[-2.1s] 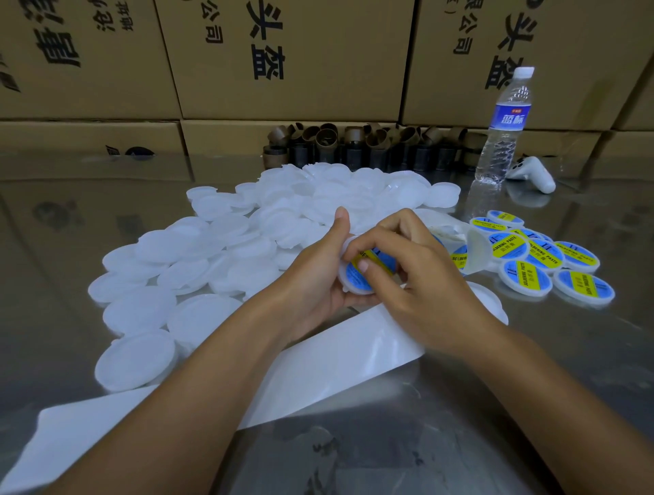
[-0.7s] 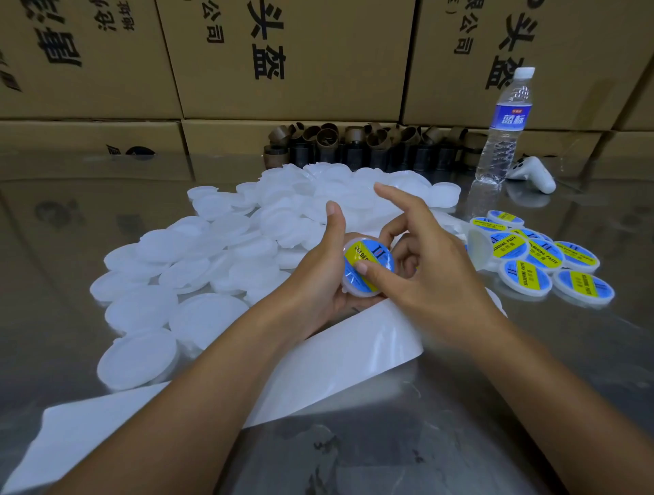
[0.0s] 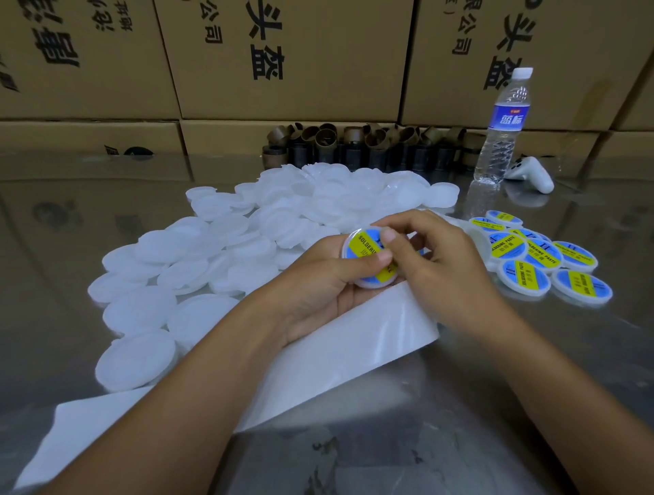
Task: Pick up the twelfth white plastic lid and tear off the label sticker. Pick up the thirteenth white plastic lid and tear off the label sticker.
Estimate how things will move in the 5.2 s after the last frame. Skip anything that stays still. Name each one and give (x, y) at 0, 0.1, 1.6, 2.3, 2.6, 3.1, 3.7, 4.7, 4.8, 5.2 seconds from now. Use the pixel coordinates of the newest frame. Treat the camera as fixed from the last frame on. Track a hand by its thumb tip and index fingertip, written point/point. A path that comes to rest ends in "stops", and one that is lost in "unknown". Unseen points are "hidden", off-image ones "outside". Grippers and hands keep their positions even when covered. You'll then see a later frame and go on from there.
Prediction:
white plastic lid with blue and yellow label: (370, 257) (370, 256) (472, 164) (525, 232) hidden hidden hidden hidden hidden hidden
white plastic lid: hidden hidden hidden hidden hidden hidden hidden (305, 212) (308, 190) (331, 199)
label roll with long white backing strip: (342, 352) (342, 352) (342, 352) (352, 348) (350, 350) (345, 354) (348, 345) (349, 349) (353, 349) (372, 390)
left hand: (393, 252)/(411, 243) (382, 226)/(407, 237) (357, 221)/(343, 204) (333, 230)/(338, 241) (319, 231)/(317, 242) (293, 205)/(301, 227) (303, 249)/(300, 217) (286, 209)/(290, 208) (286, 195)/(289, 187) (353, 228)/(366, 212)
right hand: (379, 228)/(366, 229) (382, 226)/(368, 227) (490, 172)/(485, 156) (529, 232)/(536, 233) (542, 221)/(538, 219) (453, 191)/(443, 201) (444, 197)/(422, 224) (410, 216)/(405, 235) (398, 234)/(398, 238) (404, 217)/(398, 188)

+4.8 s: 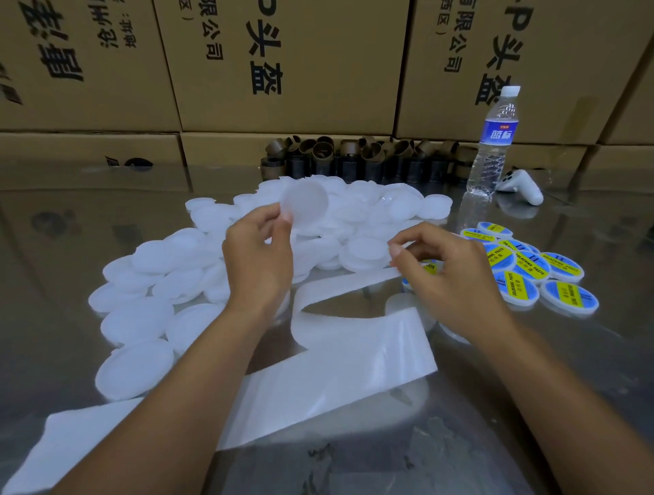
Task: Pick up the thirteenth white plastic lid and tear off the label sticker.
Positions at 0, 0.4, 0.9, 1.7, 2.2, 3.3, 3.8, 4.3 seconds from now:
white plastic lid: (305, 203) (326, 213) (366, 248) (315, 230) (259, 133) (300, 192) (278, 182) (306, 206)
label roll with long white backing strip: (347, 357) (365, 397) (365, 397) (369, 392) (365, 394) (385, 395) (411, 421) (417, 457)
left hand: (283, 208)/(287, 201) (347, 241)/(359, 225) (369, 245)/(401, 253) (300, 188)/(348, 201) (229, 65)/(299, 97) (278, 132)/(337, 161) (255, 118)/(318, 148) (290, 145)/(344, 177)
right hand: (391, 246)/(390, 250) (395, 230)/(390, 203) (376, 238)/(380, 240) (469, 243)/(460, 237) (399, 199)/(397, 155) (469, 371)/(441, 383) outside/(273, 462) (393, 352)/(444, 295)

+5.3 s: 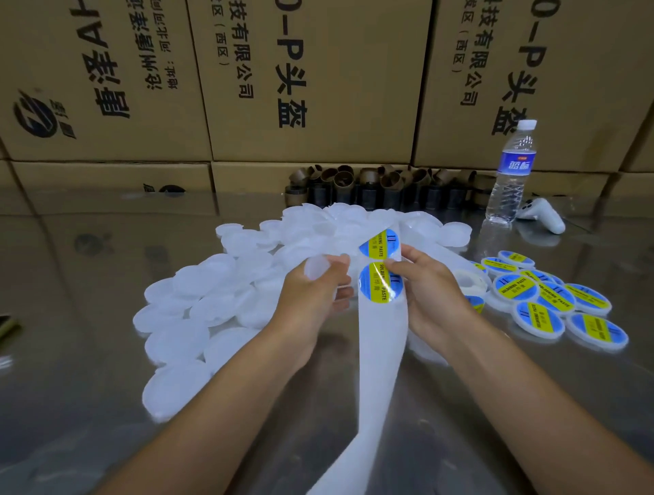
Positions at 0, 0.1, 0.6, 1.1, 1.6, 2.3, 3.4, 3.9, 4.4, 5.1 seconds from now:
white plastic lid: (318, 268) (327, 277) (327, 274) (329, 284) (323, 281) (299, 275) (363, 304) stops
label roll with long white backing strip: (381, 342) (381, 344) (373, 348) (386, 353) (387, 350) (358, 411) stops
round blue and yellow sticker: (380, 283) (380, 288) (374, 282) (375, 288) (396, 256) (432, 202) (363, 301) stops
round blue and yellow sticker: (380, 244) (378, 247) (379, 249) (373, 258) (366, 260) hidden hidden hidden hidden hidden
left hand: (346, 256)/(351, 260) (363, 269)/(364, 268) (356, 278)/(357, 258) (351, 263)/(359, 263) (352, 277)/(351, 267) (282, 245)/(318, 255) (349, 262)/(394, 280) (341, 256)/(397, 278) (339, 255)/(397, 277) (340, 249)/(401, 280)
right hand: (380, 262)/(379, 246) (377, 268)/(380, 249) (367, 269)/(371, 249) (373, 280)/(375, 262) (405, 229)/(394, 292) (424, 232)/(437, 202) (365, 282)/(337, 282) (361, 284)/(339, 279) (360, 286)/(340, 280) (358, 285)/(343, 263)

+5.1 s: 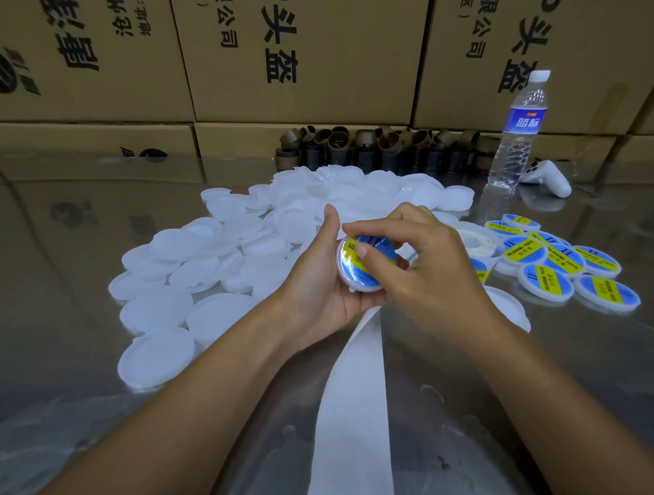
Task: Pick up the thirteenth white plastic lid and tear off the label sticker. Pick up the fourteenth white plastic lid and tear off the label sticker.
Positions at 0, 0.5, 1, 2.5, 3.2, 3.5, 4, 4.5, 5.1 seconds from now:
white plastic lid: (366, 262) (371, 263) (353, 242) (534, 215) (522, 230) (515, 240) stops
white plastic lid: hidden hidden hidden hidden (317, 251) (322, 254) (314, 241) (381, 217) (361, 238)
round blue and yellow sticker: (367, 260) (371, 261) (353, 242) (534, 213) (522, 229) (515, 239) stops
left hand: (337, 205)/(404, 239) (397, 244)/(414, 248) (357, 198)/(394, 214) (315, 228)/(324, 213) (322, 262)/(321, 227) (328, 259)/(325, 232) (317, 231)/(315, 228) (374, 236)/(371, 225) (339, 200)/(367, 222)
right hand: (357, 244)/(340, 219) (383, 241)/(366, 202) (359, 227)/(361, 215) (555, 207)/(563, 205) (481, 188)/(465, 187) (408, 219)/(398, 223) (400, 224)/(388, 223) (398, 207)/(392, 197) (385, 232)/(372, 214)

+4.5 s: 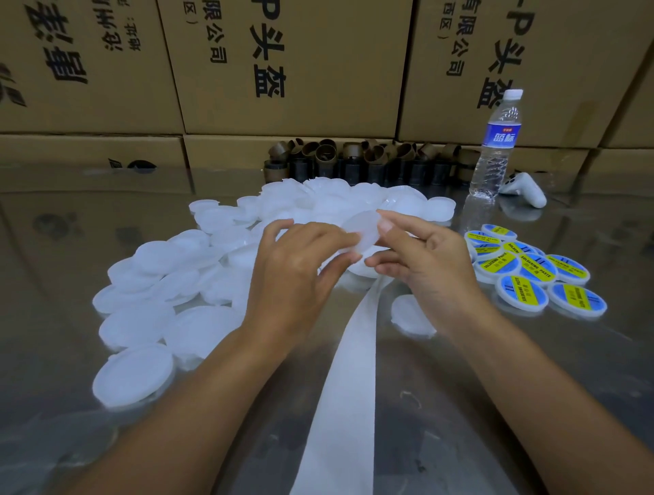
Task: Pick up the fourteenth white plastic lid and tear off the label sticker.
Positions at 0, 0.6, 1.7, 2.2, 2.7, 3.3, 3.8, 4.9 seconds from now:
white plastic lid: (362, 231) (343, 250) (318, 264) (328, 270) (323, 268) hidden hidden (313, 270)
label roll with long white backing strip: (352, 367) (352, 367) (355, 330) (339, 326) (329, 327) (330, 328) (326, 331) (342, 344)
round blue and yellow sticker: hidden hidden (376, 272) (367, 269) (357, 267) (358, 271) (356, 284) (398, 240)
left hand: (355, 248)/(353, 238) (321, 215)/(349, 235) (322, 242)/(331, 232) (366, 259)/(377, 266) (356, 259)/(365, 253) (344, 243)/(367, 257) (352, 263)/(363, 262) (310, 234)/(323, 233)
right hand: (377, 220)/(372, 211) (366, 244)/(353, 227) (398, 243)/(404, 227) (400, 234)/(407, 219) (364, 254)/(359, 237) (364, 259)/(360, 250) (360, 276)/(363, 273) (432, 190)/(415, 233)

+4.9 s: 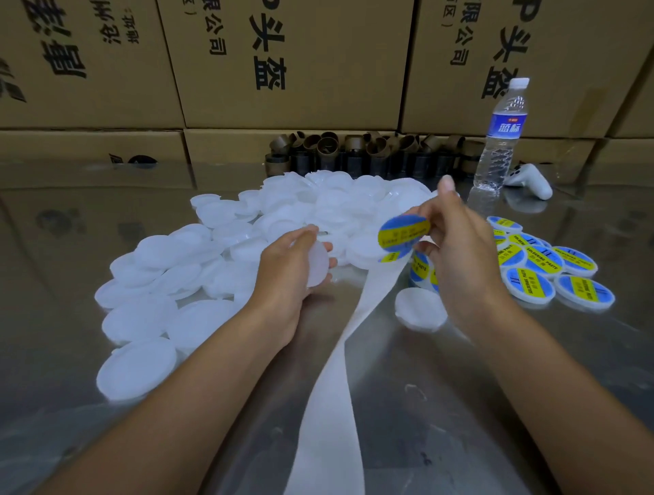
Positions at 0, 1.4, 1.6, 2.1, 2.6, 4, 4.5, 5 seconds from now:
white plastic lid: (316, 263) (350, 269) (351, 271) (352, 272) (353, 271) (355, 263) (346, 255) (350, 249)
label roll with long white backing strip: (345, 337) (341, 374) stops
round blue and yellow sticker: (403, 232) (349, 263) (351, 267) (353, 270) (354, 269) (355, 262) (346, 254) (350, 249)
left hand: (313, 227)/(325, 226) (318, 218)/(370, 246) (320, 218)/(371, 249) (320, 218)/(373, 243) (320, 217)/(374, 242) (364, 273)/(378, 248) (346, 232)/(360, 241) (351, 230)/(359, 234)
right hand: (437, 180)/(420, 224) (354, 251)/(357, 194) (353, 253)/(351, 208) (345, 265)/(336, 247) (348, 264)/(339, 247) (363, 250)/(351, 225) (356, 238)/(357, 252) (347, 251)/(357, 244)

